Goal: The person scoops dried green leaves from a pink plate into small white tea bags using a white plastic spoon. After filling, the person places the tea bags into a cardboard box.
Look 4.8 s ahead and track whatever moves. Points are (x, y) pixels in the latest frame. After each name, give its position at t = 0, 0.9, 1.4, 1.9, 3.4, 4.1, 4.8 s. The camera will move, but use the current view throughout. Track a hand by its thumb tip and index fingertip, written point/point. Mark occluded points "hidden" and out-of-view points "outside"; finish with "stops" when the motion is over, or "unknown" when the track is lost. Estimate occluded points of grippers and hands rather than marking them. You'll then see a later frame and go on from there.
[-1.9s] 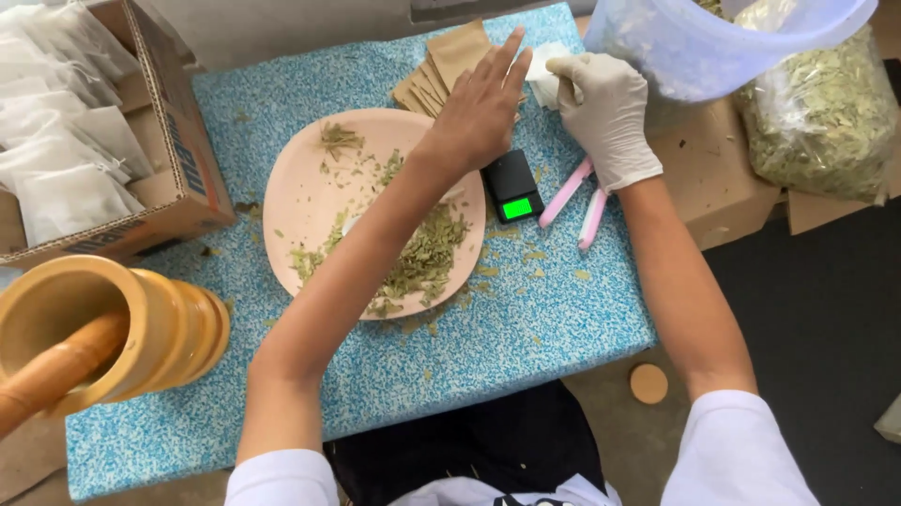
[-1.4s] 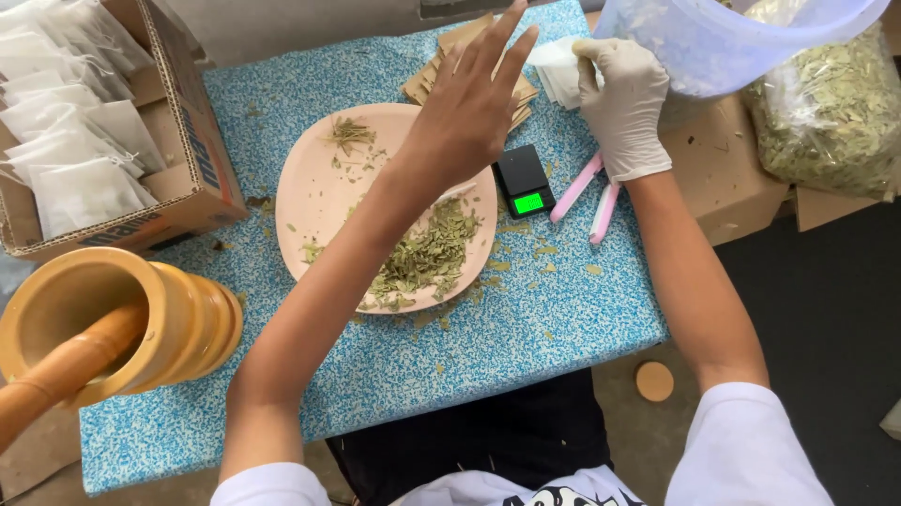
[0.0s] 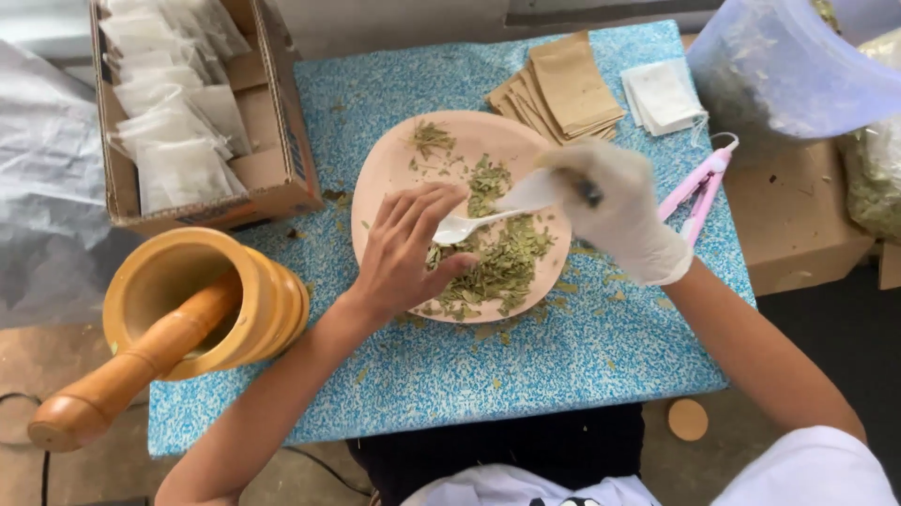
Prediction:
white tea bag: (529, 193) (457, 225) (458, 234) (461, 249) (412, 207) (410, 202) (419, 209)
white plastic spoon: (479, 222) hidden hidden hidden (510, 152) (503, 207) (523, 174)
left hand: (478, 255)/(472, 195) (452, 234)/(445, 230) (456, 241)/(443, 244) (483, 289)/(457, 229) (430, 210)/(414, 177) (430, 206)/(409, 175) (438, 213)/(422, 183)
right hand: (558, 165)/(540, 162) (493, 217)/(478, 192) (482, 228)/(471, 218) (492, 220)/(479, 230) (540, 155)/(530, 152) (529, 187)/(520, 188) (565, 164)/(552, 160)

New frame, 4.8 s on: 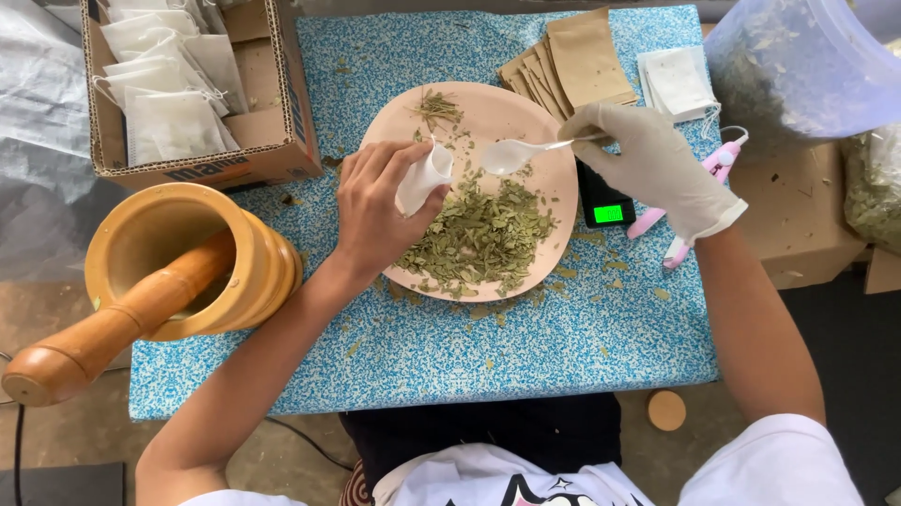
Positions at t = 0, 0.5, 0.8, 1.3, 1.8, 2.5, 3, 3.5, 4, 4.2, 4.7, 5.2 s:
white tea bag: (425, 179) (428, 178) (430, 179) (432, 178) (444, 192) (441, 198) (433, 183) (429, 179) (431, 178) (431, 179) (433, 182) (440, 192)
white plastic spoon: (535, 149) (550, 140) (570, 147) (521, 180) (546, 140) (500, 191) (536, 135) (536, 149) (508, 183) (545, 164) (514, 187) (545, 144)
left hand: (444, 184)/(430, 151) (446, 186)/(433, 152) (448, 187)/(434, 152) (448, 192)/(437, 154) (466, 208)/(449, 163) (458, 207)/(454, 167) (448, 196)/(436, 155) (446, 188)/(433, 151) (448, 189)/(434, 151) (451, 190)/(435, 151) (448, 197)/(437, 154) (456, 208)/(446, 163)
right hand: (578, 143)/(565, 138) (595, 97)/(587, 100) (607, 95)/(589, 109) (550, 130)/(537, 152) (614, 86)/(589, 108) (535, 186)/(519, 186) (612, 124)/(577, 122) (582, 112)/(562, 117) (538, 144)/(522, 158) (586, 113)/(568, 128) (538, 139)/(525, 157) (609, 103)/(585, 118)

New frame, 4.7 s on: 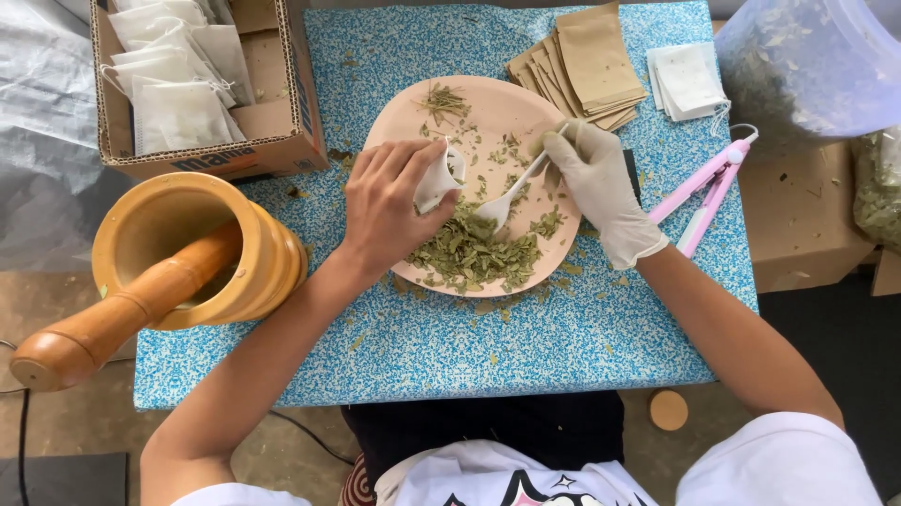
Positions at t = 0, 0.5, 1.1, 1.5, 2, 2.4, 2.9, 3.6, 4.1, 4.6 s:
white tea bag: (439, 176) (446, 187) (446, 188) (449, 188) (433, 168) (424, 163) (429, 167) (436, 170) stops
white plastic spoon: (521, 183) (552, 139) (511, 174) (490, 188) (533, 124) (501, 182) (525, 187) (526, 197) (550, 160) (523, 167)
left hand: (455, 192)/(444, 147) (462, 203)/(453, 157) (460, 203)/(452, 159) (459, 203)/(455, 159) (448, 181)/(433, 138) (432, 173)/(425, 128) (444, 176)/(430, 139) (454, 186)/(436, 147) (453, 188)/(434, 148) (461, 190)/(438, 148)
right hand: (545, 135)/(532, 152) (618, 98)/(594, 113) (552, 168)/(539, 171) (530, 187)/(514, 185) (594, 109)/(580, 109) (543, 141)/(522, 149) (557, 137)/(537, 144) (550, 145)/(535, 158) (590, 109)/(574, 126) (564, 118)/(551, 130)

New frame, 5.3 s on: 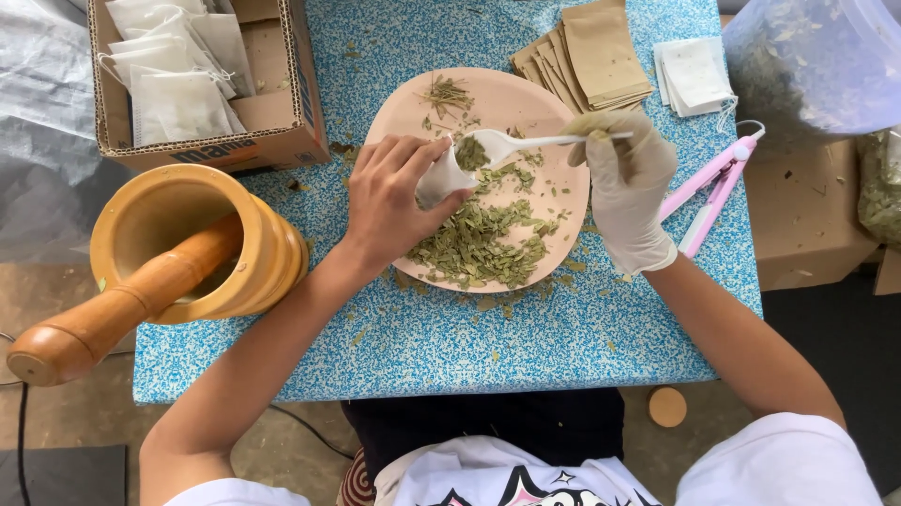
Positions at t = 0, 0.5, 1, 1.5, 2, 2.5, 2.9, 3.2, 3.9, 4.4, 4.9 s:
white tea bag: (443, 176) (444, 174) (439, 163) (438, 165) (447, 171) (446, 176) (444, 175) (445, 174) (443, 179) (442, 177) (457, 189)
white plastic spoon: (528, 143) (522, 147) (505, 170) (498, 190) (546, 142) (522, 156) (506, 173) (529, 147) (495, 170) (498, 159) (510, 173)
left hand: (464, 194)/(447, 146) (463, 192)/(446, 145) (456, 181)/(439, 138) (458, 182)/(438, 140) (472, 187)/(446, 149) (462, 193)/(448, 148) (459, 192)/(444, 151) (461, 191)/(444, 150) (463, 187)/(449, 153) (437, 150)/(443, 140) (450, 162)/(456, 149)
right hand: (592, 125)/(575, 130) (582, 150)/(568, 143) (543, 135)/(528, 140) (529, 159)/(518, 166) (599, 96)/(586, 114) (585, 150)/(572, 153) (569, 196)/(544, 196) (588, 118)/(563, 129) (541, 157)/(521, 162) (550, 147)/(528, 150) (569, 160)/(545, 160)

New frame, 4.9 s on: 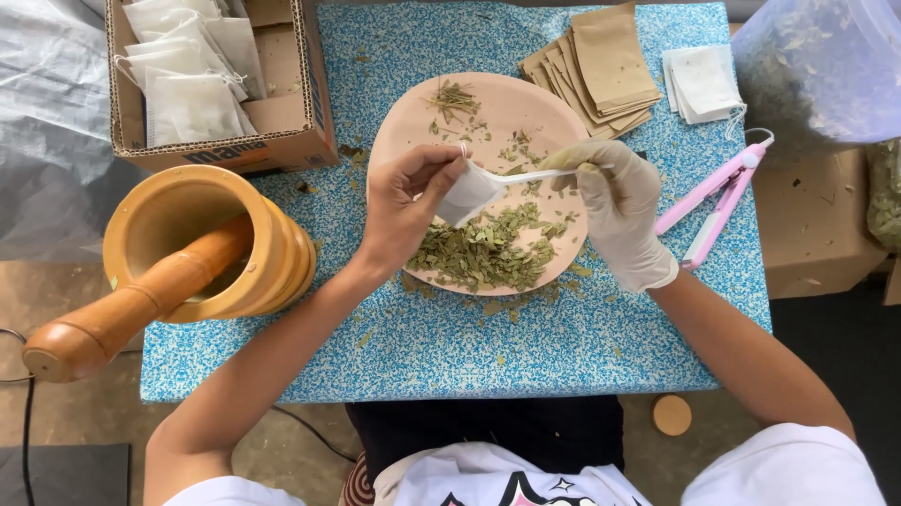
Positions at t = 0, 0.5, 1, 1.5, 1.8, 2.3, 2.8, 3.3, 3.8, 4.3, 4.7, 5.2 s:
white tea bag: (467, 193) (479, 214) (490, 201) (482, 167) (476, 158) (497, 187) (505, 200) (511, 198) (509, 195) (509, 195) (503, 205) (498, 189)
white plastic spoon: (521, 177) (533, 183) (539, 172) (569, 114) (479, 150) stops
left hand: (461, 165)/(467, 153) (469, 179)/(482, 170) (466, 182)/(481, 159) (458, 177)/(460, 145) (440, 160)/(435, 128) (469, 188)/(463, 164) (477, 194)/(474, 170) (478, 200)/(483, 172) (481, 203)/(494, 177) (482, 205)/(494, 178) (484, 206)/(490, 171) (494, 225)/(491, 211)
right hand: (580, 165)/(555, 165) (610, 158)/(581, 160) (628, 133)/(598, 136) (673, 104)/(648, 104) (551, 150)/(557, 111) (506, 198)/(514, 187) (511, 188)/(520, 187) (510, 197)/(512, 172) (551, 149)/(548, 130) (567, 139)/(564, 115) (509, 189)/(510, 182) (512, 185)/(520, 158)

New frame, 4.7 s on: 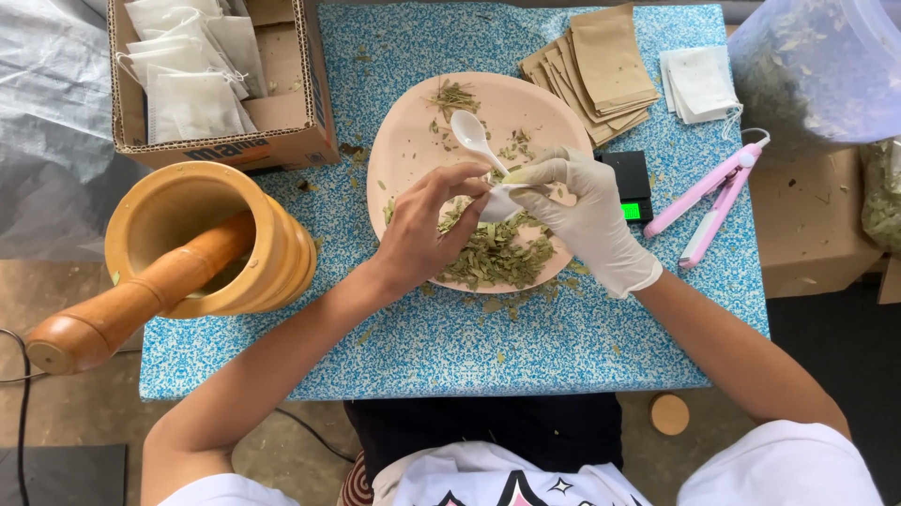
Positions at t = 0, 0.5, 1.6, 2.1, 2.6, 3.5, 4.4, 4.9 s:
white tea bag: (503, 202) (498, 187) (498, 180) (491, 196) (488, 200) (487, 204) (448, 166) (441, 158)
white plastic spoon: (483, 148) (483, 148) (483, 148) (483, 148) (483, 148) (483, 148) (494, 170) (484, 197)
left hand: (484, 204)/(489, 169) (494, 223)/(490, 209) (503, 230)/(481, 147) (500, 236)/(493, 156) (496, 219)/(499, 166) (493, 217)/(497, 172) (470, 181)/(449, 134) (459, 170)/(437, 124)
right hand: (508, 187)/(509, 180) (511, 183)/(519, 156) (513, 183)/(521, 181) (491, 207)/(496, 201) (499, 199)/(499, 196) (501, 196)/(503, 198) (525, 179)/(531, 171) (529, 171)/(510, 174)

